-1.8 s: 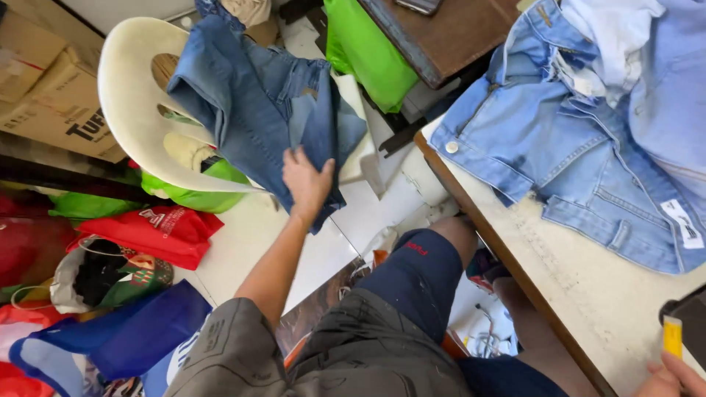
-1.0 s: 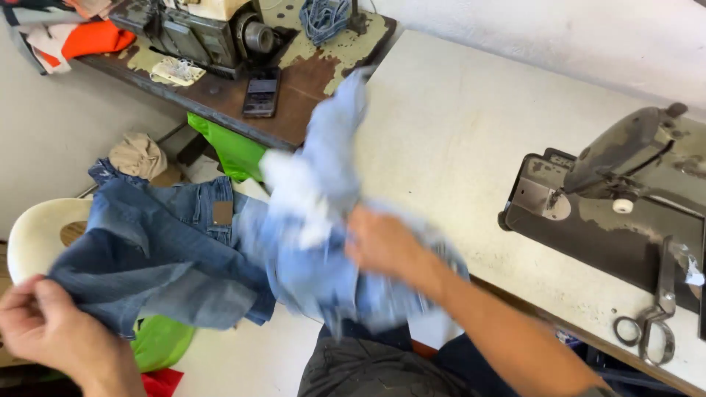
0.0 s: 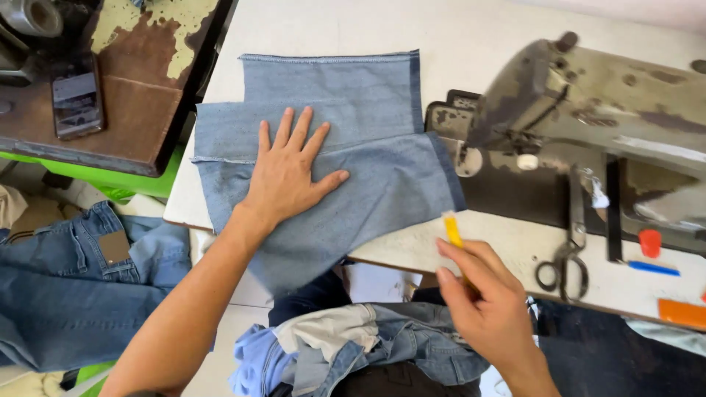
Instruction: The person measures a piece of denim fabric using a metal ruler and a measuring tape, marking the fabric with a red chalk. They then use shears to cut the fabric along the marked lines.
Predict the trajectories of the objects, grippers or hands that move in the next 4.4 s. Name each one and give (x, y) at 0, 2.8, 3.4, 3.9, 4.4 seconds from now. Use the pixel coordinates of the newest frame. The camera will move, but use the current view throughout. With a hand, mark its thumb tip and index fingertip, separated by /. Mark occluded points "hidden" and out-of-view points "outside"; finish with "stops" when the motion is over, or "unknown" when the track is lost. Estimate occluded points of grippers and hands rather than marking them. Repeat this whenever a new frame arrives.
blue denim fabric piece: (329, 154) (273, 160) stops
black metal ruler: (613, 210) (613, 210) (602, 208) (640, 260) (409, 229)
left hand: (345, 174)/(326, 124) (208, 255)/(225, 247) (328, 153)/(320, 111) (355, 172)/(354, 132) (355, 158)/(356, 127)
right hand: (444, 274)/(438, 242) (593, 243)/(616, 235) (599, 235)/(616, 231) (638, 315)/(646, 315) (428, 345)/(430, 347)

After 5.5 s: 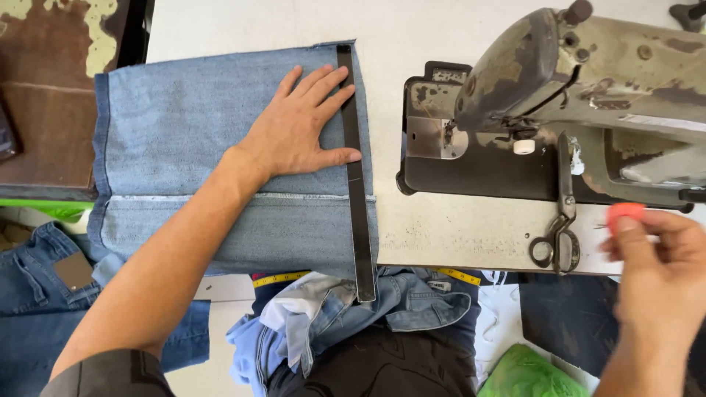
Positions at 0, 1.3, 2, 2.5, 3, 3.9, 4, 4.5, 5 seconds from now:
blue denim fabric piece: (226, 160) (226, 160) (226, 160) (226, 160) (226, 160) (250, 165) (252, 168) (251, 173) (248, 179)
black metal ruler: (356, 174) (361, 174) (530, 243) (478, 162) stops
red tailor's chalk: (625, 216) (382, 249) (548, 328) (477, 210) stops
large metal shears: (564, 210) (564, 210) (564, 210) (563, 212) (530, 318) (413, 289) (410, 288) (410, 281) (411, 298)
left hand: (359, 158)/(351, 87) (361, 158)/(352, 85) (287, 163)/(247, 111) (338, 190)/(326, 141) (362, 204)/(343, 145) (364, 204)/(350, 148) (366, 208)/(351, 153) (368, 219)/(351, 161) (362, 211)/(347, 150)
right hand: (625, 218)/(643, 216) (397, 245)/(390, 256) (549, 331)/(552, 302) (549, 254)/(568, 225) (518, 358)/(521, 371) (392, 335)/(419, 349) (393, 337)/(413, 355) (389, 332)/(414, 346) (396, 350)/(415, 364)

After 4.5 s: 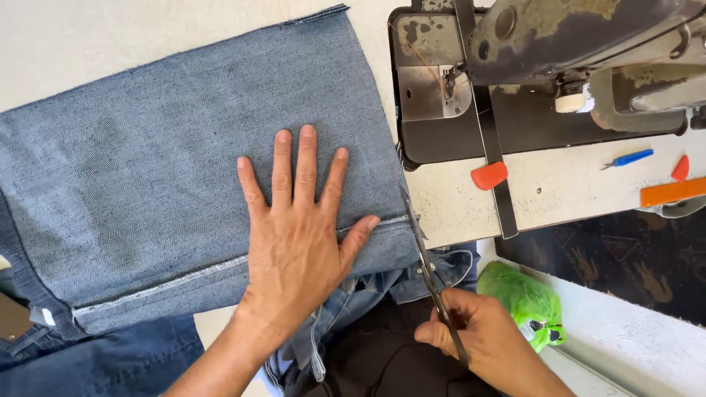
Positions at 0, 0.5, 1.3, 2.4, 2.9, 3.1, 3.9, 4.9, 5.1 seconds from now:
blue denim fabric piece: (210, 182) (208, 191) (206, 207) (210, 221) (211, 223) (209, 222) (211, 226) (233, 204) (203, 174)
large metal shears: (426, 267) (433, 289) (422, 266) (414, 228) (411, 215) (409, 205) (401, 168) (416, 158) (445, 177)
left hand: (380, 218)/(344, 147) (371, 211)/(337, 133) (361, 200)/(324, 125) (373, 239)/(339, 164) (377, 248)/(342, 171) (376, 248)/(342, 173) (378, 252)/(344, 178) (254, 210)/(170, 156) (251, 130)/(198, 43)
right hand: (415, 327)/(442, 335) (430, 350)/(451, 358) (405, 311)/(434, 324) (396, 281)/(425, 299) (392, 259)/(424, 284) (390, 248)/(421, 276) (384, 204)/(414, 237) (403, 186)/(439, 221) (440, 205)/(464, 252)

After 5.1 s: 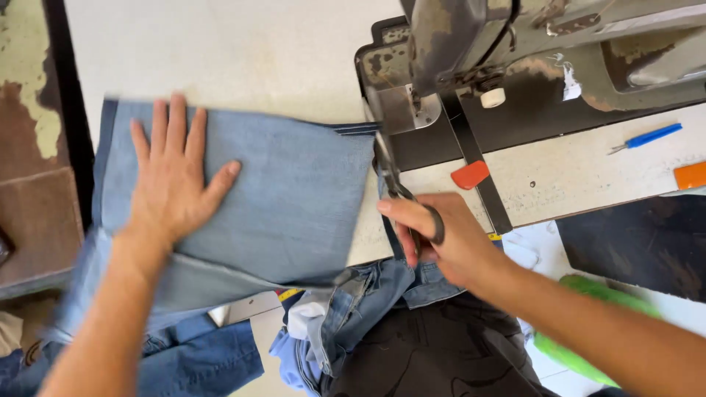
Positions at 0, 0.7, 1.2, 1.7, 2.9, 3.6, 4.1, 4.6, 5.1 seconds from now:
blue denim fabric piece: (226, 204) (184, 171) (181, 184) (189, 197) stops
black metal ruler: (466, 138) (466, 138) (466, 138) (466, 138) (446, 258) (351, 210) (358, 213) stops
red tailor's chalk: (470, 174) (470, 174) (470, 174) (470, 174) (470, 174) (470, 174) (376, 180) (343, 161) (393, 266)
large metal shears: (393, 182) (383, 297) (505, 278) (579, 142) stops
left hand: (237, 165)/(200, 110) (292, 171)/(265, 117) (318, 206)/(295, 161) (468, 204)/(472, 168) (438, 280)/(417, 221) (353, 216)/(315, 154) (357, 228)/(318, 153) (358, 229)/(318, 151) (360, 233)/(320, 156)
right hand: (380, 206)/(410, 246) (391, 348)/(422, 368) (508, 341)/(529, 341) (558, 210)/(566, 220) outside (453, 212)/(463, 169) (370, 188)/(373, 180) (341, 165)/(340, 171) (392, 276)/(392, 271)

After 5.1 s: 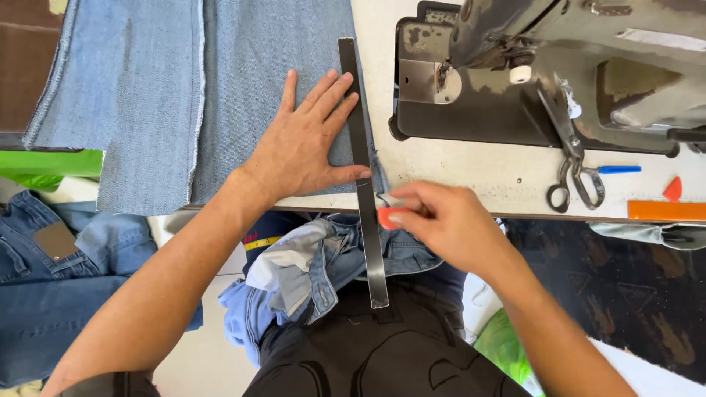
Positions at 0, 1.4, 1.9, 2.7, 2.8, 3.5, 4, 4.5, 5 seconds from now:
blue denim fabric piece: (204, 99) (204, 99) (204, 99) (204, 99) (204, 99) (206, 99) (208, 100) (215, 100) (219, 97)
black metal ruler: (363, 173) (485, 122) stops
red tailor's chalk: (389, 218) (487, 145) stops
large metal shears: (570, 152) (566, 155) (518, 228) (406, 230) (406, 229) (402, 212) (396, 208) (392, 196) (391, 183)
left hand: (371, 175)/(353, 95) (394, 164)/(409, 83) (392, 161)/(406, 83) (389, 141)/(395, 71) (385, 127)/(386, 60) (351, 154)/(333, 79) (353, 176)/(336, 96) (357, 191)/(340, 111) (360, 201)/(343, 118)
right hand: (393, 219)/(392, 217) (556, 196)/(573, 174) (551, 273)/(526, 237) (408, 279)/(417, 236) (411, 284)/(419, 238) (399, 265)/(410, 217) (391, 255)/(405, 208) (385, 242)/(401, 196) (381, 227)/(399, 185)

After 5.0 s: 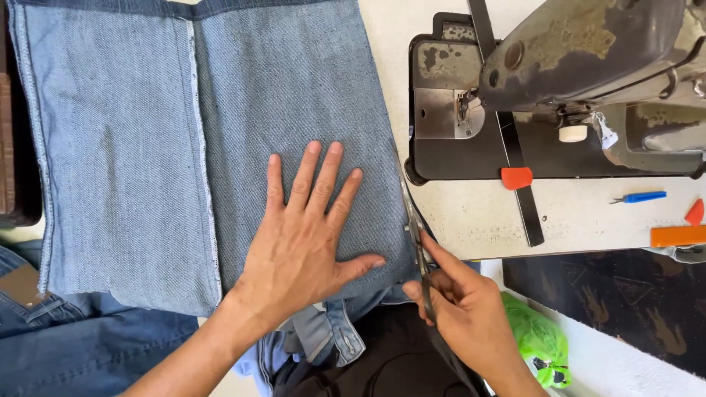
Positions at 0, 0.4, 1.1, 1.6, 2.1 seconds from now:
blue denim fabric piece: (210, 154) (209, 156) (215, 161) (258, 131) (286, 133)
large metal shears: (416, 234) (410, 219) (414, 210) (513, 290) (605, 198)
left hand: (385, 263)/(360, 170) (387, 272)/(364, 178) (388, 277)/(364, 188) (309, 148)/(265, 71) (332, 155)/(311, 105)
right hand: (409, 289)/(423, 231) (401, 269)/(416, 214) (402, 254)/(411, 200) (499, 337)/(498, 289) (577, 235)/(604, 201)

